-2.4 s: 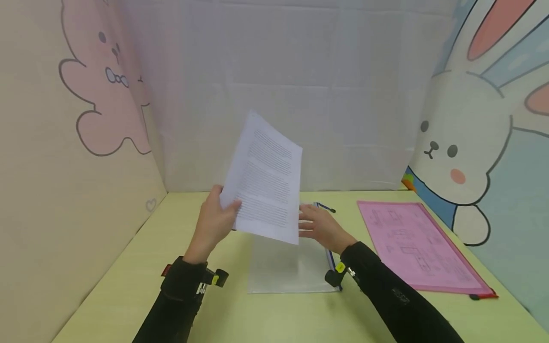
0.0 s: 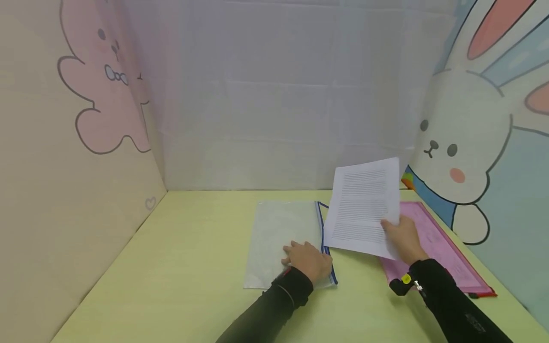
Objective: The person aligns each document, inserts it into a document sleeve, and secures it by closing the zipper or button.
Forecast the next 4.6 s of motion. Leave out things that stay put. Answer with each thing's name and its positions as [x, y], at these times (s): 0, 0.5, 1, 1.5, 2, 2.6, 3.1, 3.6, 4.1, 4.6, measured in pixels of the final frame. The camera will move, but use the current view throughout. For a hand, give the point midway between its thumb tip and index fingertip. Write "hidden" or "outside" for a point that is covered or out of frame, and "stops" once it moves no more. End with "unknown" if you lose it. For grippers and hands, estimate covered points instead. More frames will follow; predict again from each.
white printed text document: [364, 208] [357, 232] [356, 238] [348, 239] [346, 240] [337, 240] [336, 240] [332, 241] [322, 240] [321, 240]
right hand: [386, 220] [379, 236] [376, 243] [371, 244] [368, 244] [359, 244] [363, 243] [362, 245] [352, 245] [355, 247]

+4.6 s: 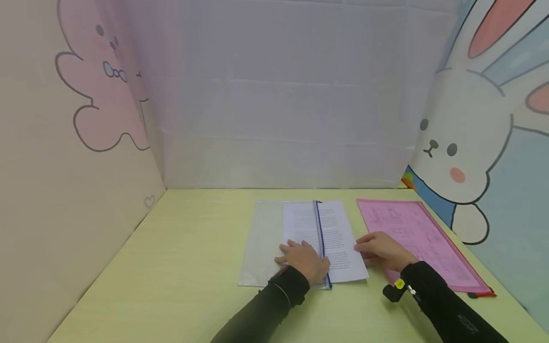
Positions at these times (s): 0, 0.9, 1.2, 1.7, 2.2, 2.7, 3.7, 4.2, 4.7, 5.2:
white printed text document: [320, 239] [311, 239] [305, 239] [303, 239] [303, 239] [295, 239] [286, 239] stops
left hand: [313, 250] [313, 251] [314, 250] [313, 250] [313, 251] [314, 251] [317, 250] [317, 252] [311, 261] [301, 269]
right hand: [354, 247] [345, 247] [339, 247] [339, 249] [338, 249] [330, 249] [323, 252] [323, 253] [333, 243] [346, 228]

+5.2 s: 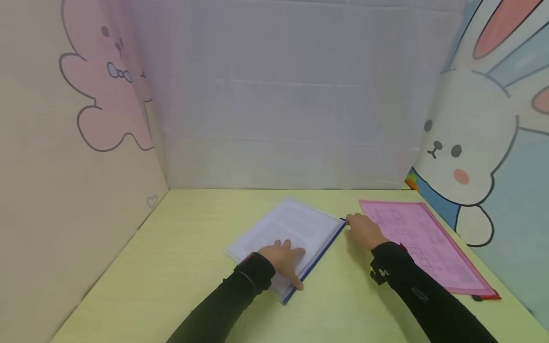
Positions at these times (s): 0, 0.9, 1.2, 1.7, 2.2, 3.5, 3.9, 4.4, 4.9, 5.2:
left hand: [303, 269] [290, 268] [293, 265] [290, 257] stops
right hand: [348, 229] [358, 236] [356, 238] [351, 238] [347, 239] [340, 244] [333, 248] stops

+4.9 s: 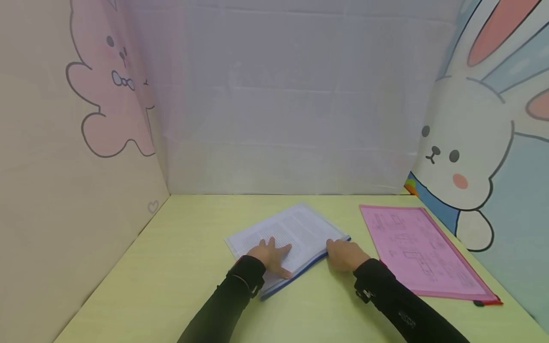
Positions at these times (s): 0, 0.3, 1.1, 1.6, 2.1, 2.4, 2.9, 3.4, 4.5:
right hand: [331, 254] [331, 254] [322, 261] [322, 262] [318, 266] [317, 267] [317, 267] [314, 269] [304, 276]

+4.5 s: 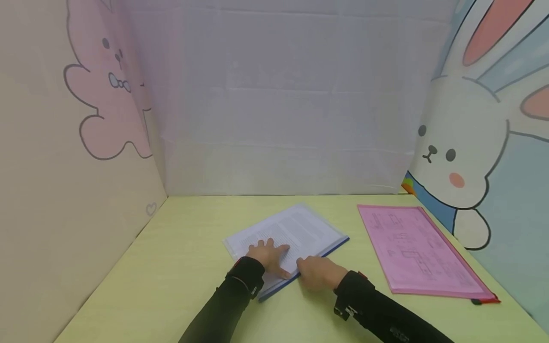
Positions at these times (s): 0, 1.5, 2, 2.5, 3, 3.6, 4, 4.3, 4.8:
white printed text document: [287, 245] [287, 245] [287, 245] [286, 245] [273, 245] [271, 239] stops
clear sleeve with blue zipper: [287, 246] [287, 246] [288, 246] [286, 246] [274, 246] [272, 240] stops
right hand: [303, 276] [290, 281] [276, 287] [281, 288] [305, 278] [314, 264] [315, 266] [316, 274] [317, 276]

